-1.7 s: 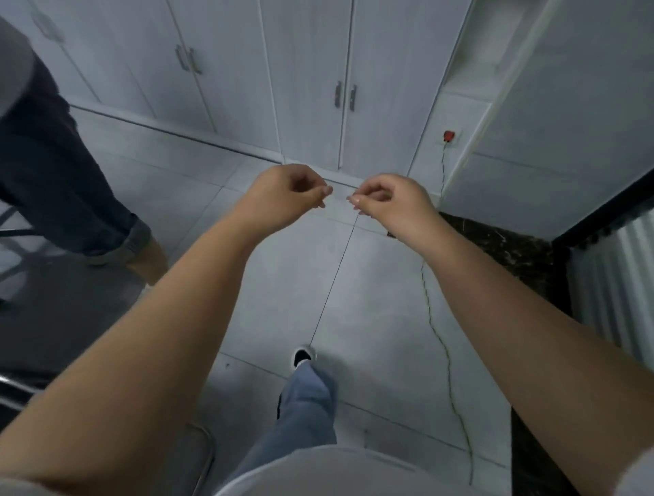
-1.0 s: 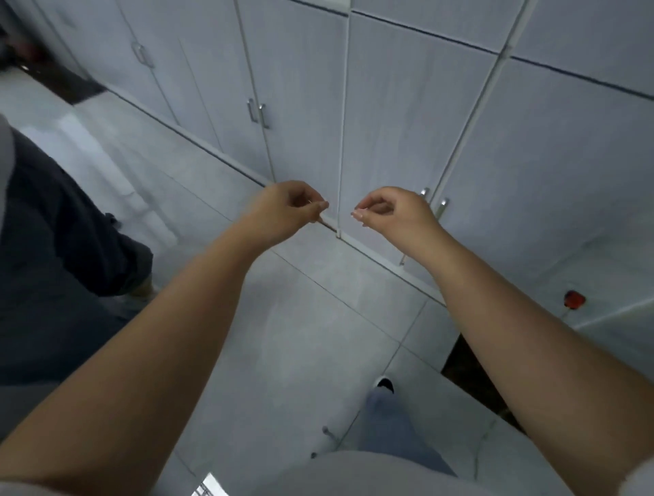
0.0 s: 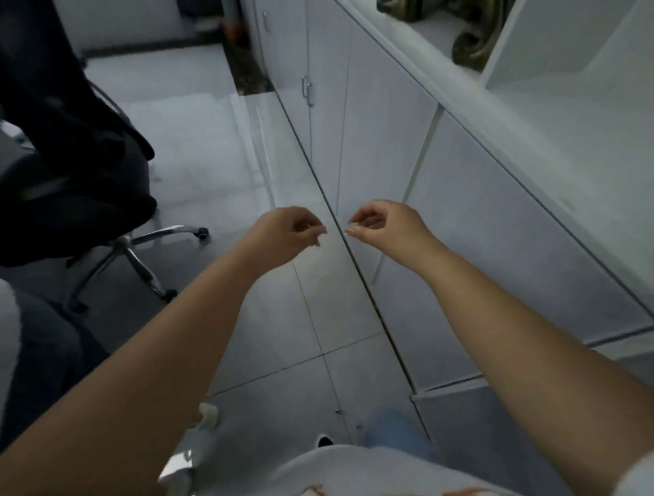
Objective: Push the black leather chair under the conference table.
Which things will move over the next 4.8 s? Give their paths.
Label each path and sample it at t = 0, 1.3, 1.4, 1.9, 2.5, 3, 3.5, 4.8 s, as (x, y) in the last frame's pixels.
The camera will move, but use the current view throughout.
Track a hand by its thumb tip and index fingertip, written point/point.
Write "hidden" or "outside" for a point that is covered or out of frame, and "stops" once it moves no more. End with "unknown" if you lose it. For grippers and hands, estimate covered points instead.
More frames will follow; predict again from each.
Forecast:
left hand: (324, 223)/(324, 230) outside outside outside outside outside outside outside
right hand: (341, 225)/(347, 219) outside outside outside outside outside outside outside

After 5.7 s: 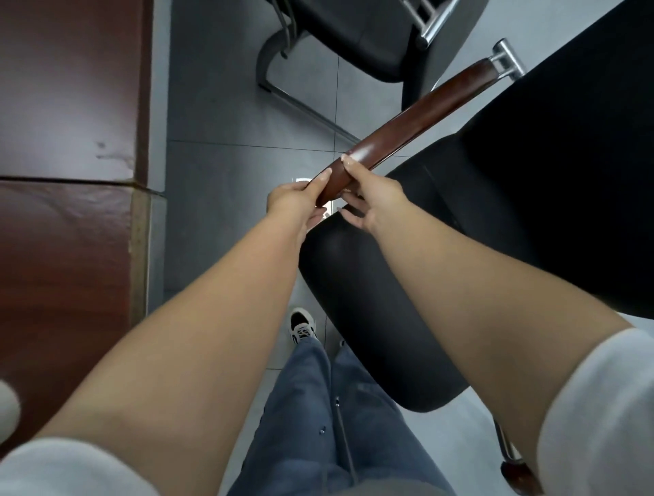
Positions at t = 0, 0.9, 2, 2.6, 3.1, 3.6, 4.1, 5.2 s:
black leather chair with wooden armrests: (475, 240) (510, 238) (510, 238) (510, 238) (510, 229) (497, 231) (473, 239) (447, 264)
left hand: (331, 167)/(319, 183) (400, 247)/(396, 263) (603, 471)/(589, 480) outside (597, 477)/(605, 489) (556, 467)/(555, 466) (447, 484)/(436, 462) (402, 495)/(405, 475)
right hand: (337, 160)/(344, 176) (414, 248)/(420, 271) (609, 460)/(606, 471) (616, 481)/outside (635, 437)/(620, 444) (595, 438)/(594, 434) (500, 457)/(500, 453) (473, 477)/(474, 488)

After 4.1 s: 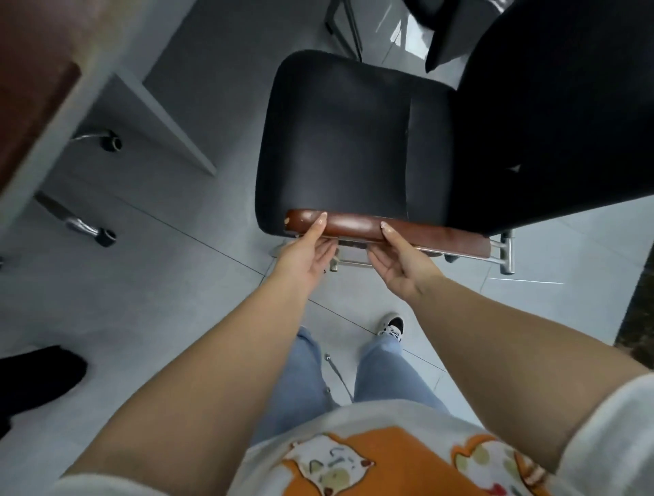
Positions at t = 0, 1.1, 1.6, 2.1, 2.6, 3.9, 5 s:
black leather chair with wooden armrests: (434, 153) (407, 171) (404, 168) (385, 190) (380, 193) (309, 115) (309, 115)
left hand: (328, 221)/(327, 225) (289, 239)/(298, 248) (285, 227)/(293, 239) (223, 218)/(235, 231) (225, 235)/(240, 246) (508, 480)/outside outside
right hand: (377, 228)/(379, 232) (350, 254)/(347, 261) (359, 254)/(354, 259) (290, 259)/(283, 265) (296, 271)/(291, 277) outside outside

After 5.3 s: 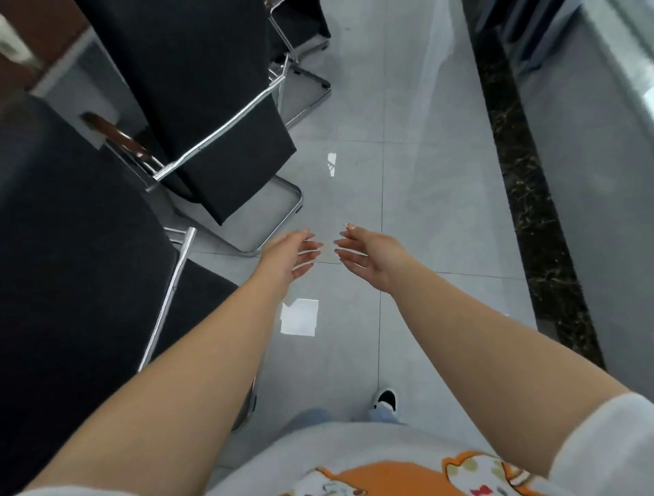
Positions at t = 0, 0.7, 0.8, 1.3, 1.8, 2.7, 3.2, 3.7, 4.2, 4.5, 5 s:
black leather chair with wooden armrests: (199, 112) (199, 112) (199, 112) (199, 112) (199, 112) (199, 112) (219, 107) (211, 78) (212, 57) (209, 38) (209, 38)
left hand: (309, 230)/(314, 235) (306, 81)/(311, 83) (303, 60)/(307, 62) (298, 31)/(306, 32) (284, 0)/outside (229, 41)/(236, 47) (236, 58)/(247, 65) (214, 38)/(227, 44) (209, 33)/(219, 35) (209, 19)/(214, 22) outside
right hand: (343, 225)/(341, 235) (323, 74)/(324, 80) (316, 56)/(317, 61) (313, 17)/(314, 21) outside (230, 19)/(233, 18) (224, 48)/(230, 59) (199, 32)/(206, 47) (198, 24)/(203, 37) (213, 15)/(215, 21) outside

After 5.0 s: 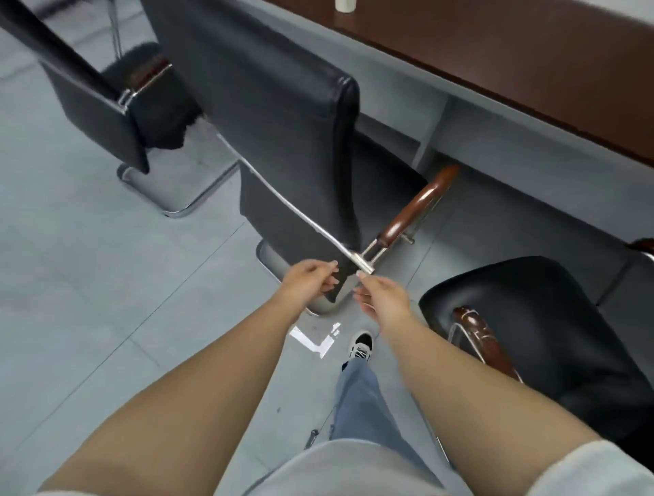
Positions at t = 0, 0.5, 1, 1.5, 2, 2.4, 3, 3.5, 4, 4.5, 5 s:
black leather chair with wooden armrests: (301, 169) (301, 169) (301, 169) (301, 169) (301, 169) (301, 169) (291, 159) (270, 155) (247, 151) (254, 144) (254, 144)
left hand: (335, 262)/(337, 270) (59, 316)/(68, 330) (21, 141)/(36, 157) (80, 37)/(88, 54) (149, 16)/(146, 28) (210, 34)/(205, 41) (286, 80)/(282, 96) (255, 93)/(251, 109) (215, 86)/(218, 96) (147, 66)/(146, 72) (46, 39)/(42, 47)
right hand: (356, 271)/(358, 282) (92, 310)/(91, 328) (63, 148)/(67, 164) (107, 41)/(103, 53) (155, 13)/(154, 28) (227, 39)/(225, 55) (268, 89)/(260, 104) (237, 96)/(225, 103) (220, 93)/(219, 101) (152, 69)/(154, 81) (51, 43)/(60, 56)

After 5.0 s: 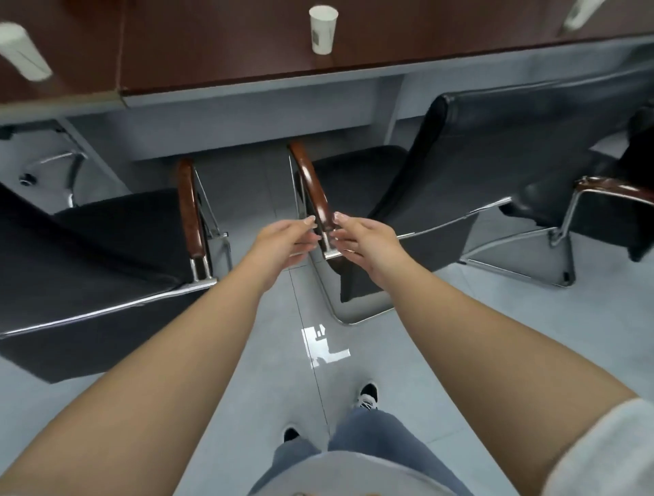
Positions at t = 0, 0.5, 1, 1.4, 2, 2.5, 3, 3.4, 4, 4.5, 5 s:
black leather chair with wooden armrests: (439, 194) (439, 194) (439, 194) (439, 194) (458, 159) (442, 159) (447, 170) (446, 174) (435, 181) (441, 179) (441, 182)
left hand: (315, 217)/(317, 227) (452, 229)/(454, 240) (543, 196)/(540, 209) (596, 94)/(538, 73) (515, 69)/(488, 38) (481, 79)/(456, 51) (499, 98)/(458, 76) (499, 102)/(458, 82) (473, 106)/(433, 87) (486, 101)/(440, 83) (492, 102)/(448, 80)
right hand: (333, 214)/(331, 223) (491, 224)/(475, 226) (598, 194)/(594, 199) (647, 71)/(617, 47) (582, 57)/(566, 41) (550, 72)/(538, 55) (570, 89)/(552, 71) (572, 76)/(554, 72) (555, 80)/(551, 86) (565, 73)/(547, 74) (575, 87)/(556, 68)

